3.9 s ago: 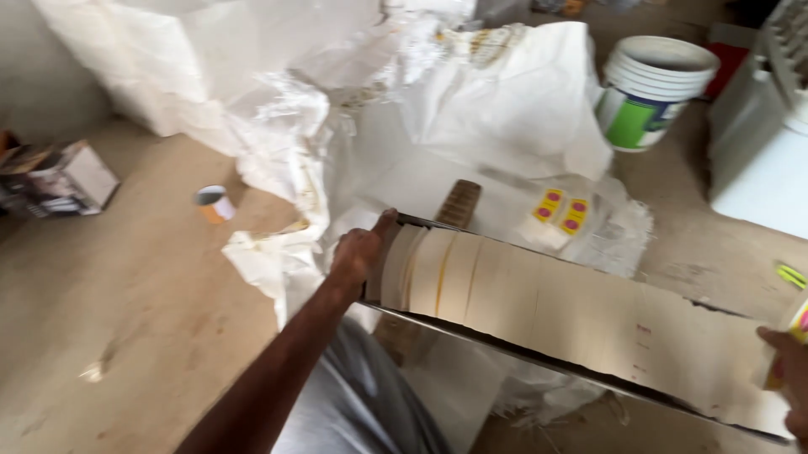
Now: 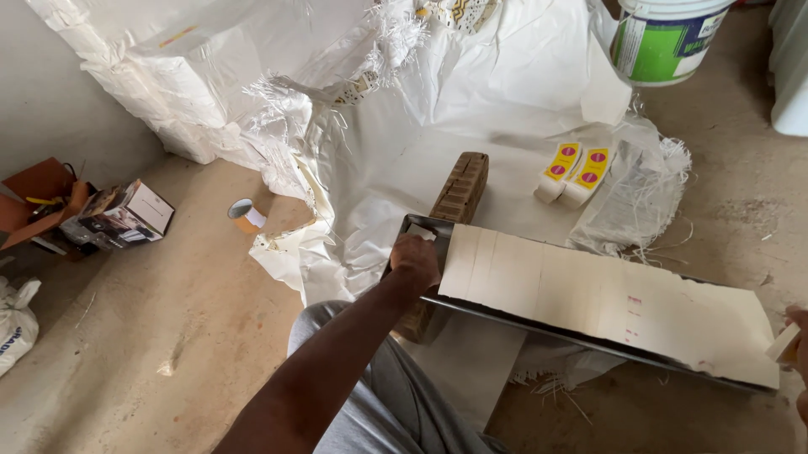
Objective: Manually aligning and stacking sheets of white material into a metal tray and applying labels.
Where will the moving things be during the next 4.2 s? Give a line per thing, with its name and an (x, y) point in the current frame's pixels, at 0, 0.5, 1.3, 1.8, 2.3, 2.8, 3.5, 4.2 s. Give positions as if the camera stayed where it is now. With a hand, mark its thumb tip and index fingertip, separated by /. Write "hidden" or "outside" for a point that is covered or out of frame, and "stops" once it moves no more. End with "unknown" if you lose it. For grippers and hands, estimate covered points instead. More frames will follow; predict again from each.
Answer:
bundle of yellow printed blanks: (788, 344) (716, 327) (549, 285) (620, 321) (582, 311) (547, 319) (719, 418) outside
small bundle of yellow printed blanks: (422, 233) (427, 233) (524, 298) (546, 317) (544, 333) hidden hidden hidden
left hand: (428, 273)/(419, 256) (422, 259)/(417, 253) (513, 285)/(543, 288) (518, 296)/(562, 302) (508, 296)/(555, 294) (533, 303)/(558, 300) (657, 396)/(615, 311) outside

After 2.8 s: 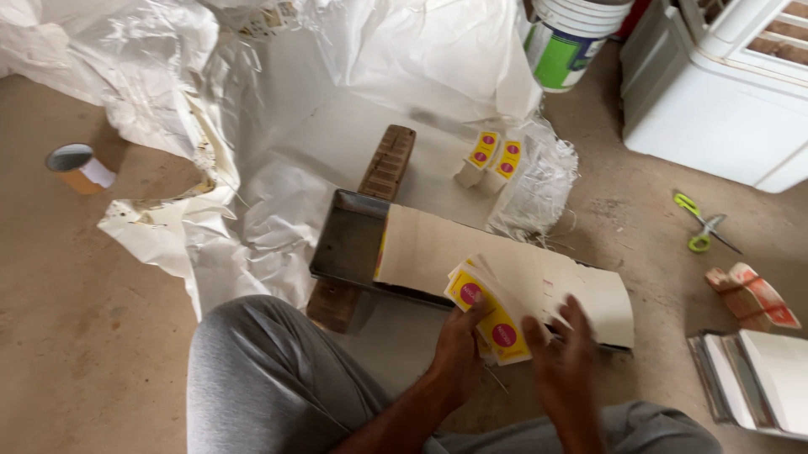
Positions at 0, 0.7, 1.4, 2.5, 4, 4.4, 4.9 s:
bundle of yellow printed blanks: (489, 313) (631, 394) outside outside hidden hidden hidden
left hand: (478, 297)/(497, 293) (600, 384)/(559, 306) outside/(704, 429) outside/(714, 434) (396, 234)/(382, 225) (400, 229)/(379, 251) (395, 224)/(378, 217)
right hand: (527, 325)/(565, 305) (659, 427)/(677, 393) outside outside (498, 347)/(503, 343) (499, 337)/(504, 334) (414, 199)/(420, 199)

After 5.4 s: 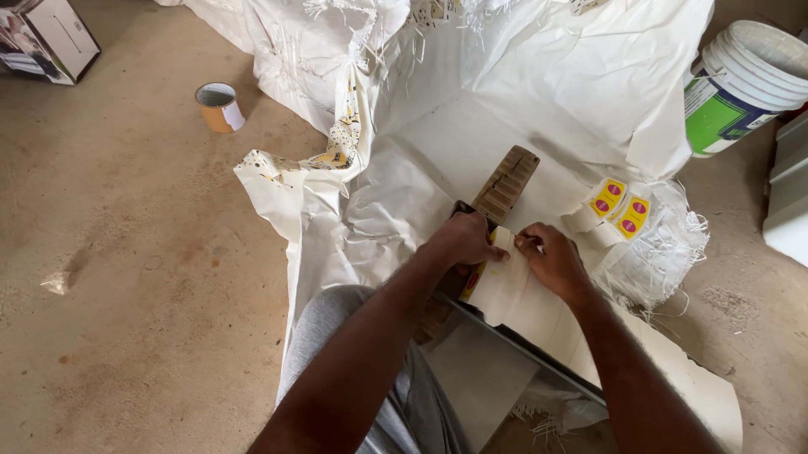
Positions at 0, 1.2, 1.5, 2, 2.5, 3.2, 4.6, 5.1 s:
long metal tray: (566, 335) (566, 335) (566, 335) (591, 333) (599, 334) (641, 322) (596, 343) (624, 353)
long stack of white paper blanks: (583, 335) (583, 335) (583, 335) (602, 337) (599, 338) (643, 338) (619, 358) (661, 370)
left hand: (508, 262)/(478, 249) (502, 238)/(484, 239) (499, 227)/(484, 223) (475, 212)/(452, 207) (461, 214)/(441, 219) (485, 197)/(470, 202) (455, 214)/(437, 217) (563, 259)/(549, 239)
right hand: (520, 238)/(522, 239) (567, 251)/(566, 247) (534, 249)/(533, 247) (741, 372)/(733, 382) (748, 389)/(739, 419) outside/(775, 436) (727, 410)/(726, 430) (724, 421)/(727, 432)

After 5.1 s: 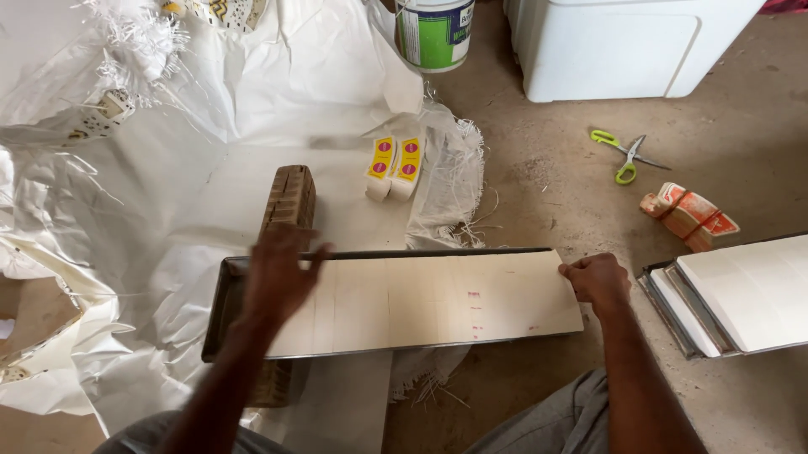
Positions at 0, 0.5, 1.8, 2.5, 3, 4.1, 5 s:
left hand: (328, 250)/(312, 239) (436, 289)/(422, 247) (488, 285)/(464, 240) (506, 286)/(479, 242) (508, 291)/(481, 247) (274, 260)/(249, 242) (381, 294)/(369, 250)
right hand: (561, 271)/(570, 276) (563, 242)/(568, 246) (571, 284)/(575, 291) (562, 291)/(566, 297) (561, 296)/(565, 305) (393, 248)/(396, 228) (389, 246)/(395, 238)

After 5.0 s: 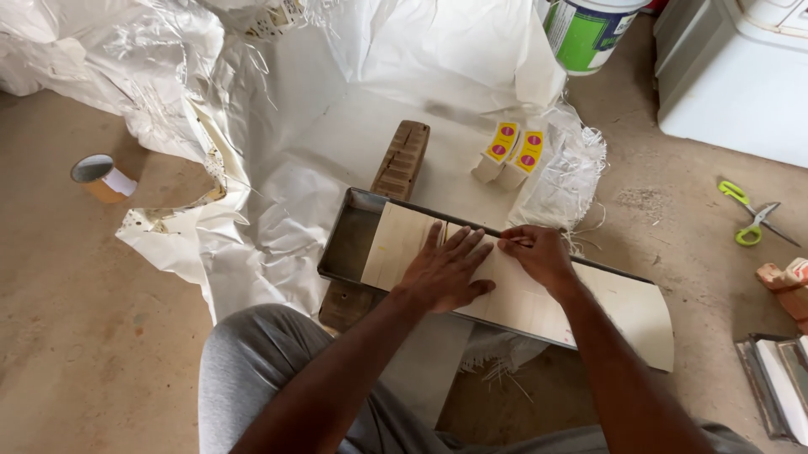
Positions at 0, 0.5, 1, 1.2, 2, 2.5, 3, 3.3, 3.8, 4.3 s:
single curved paper blank: hidden hidden hidden hidden hidden hidden hidden (484, 292) (485, 291) (495, 246)
left hand: (495, 286)/(488, 240) (491, 287)/(493, 247) (491, 282)/(492, 245) (491, 285)/(499, 251) (487, 284)/(488, 252) (488, 280)/(485, 254) (489, 268)/(483, 263) (492, 266)/(483, 244) (496, 267)/(485, 237) (489, 229)/(467, 228)
right hand: (501, 242)/(505, 235) (513, 271)/(529, 258) (505, 275)/(532, 255) (501, 278)/(532, 254) (499, 279)/(532, 252) (498, 279)/(530, 252) (496, 280)/(529, 253) (496, 281)/(529, 254) (496, 282)/(527, 254) (511, 275)/(528, 259)

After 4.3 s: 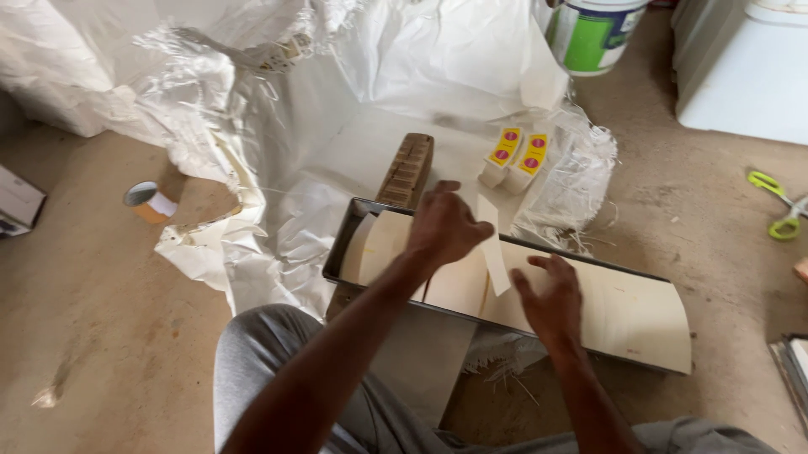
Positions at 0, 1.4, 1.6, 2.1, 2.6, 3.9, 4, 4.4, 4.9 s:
single curved paper blank: (492, 246) (380, 236) (385, 237) (384, 230) (380, 229) hidden hidden hidden hidden
left hand: (485, 230)/(465, 230) (382, 247)/(383, 243) (374, 241)/(374, 235) (377, 241)/(356, 232) (381, 246)/(358, 236) (398, 221)/(403, 221) (402, 222)/(403, 224) (411, 226)/(404, 224) (443, 249)/(432, 209)
right hand: (514, 275)/(532, 259) (520, 282)/(535, 280) (519, 281)/(533, 278) (523, 283)/(536, 281) (518, 285)/(535, 279) (522, 286)/(537, 283) (521, 285)/(536, 282) (518, 284)/(533, 280) (643, 272)/(671, 280)

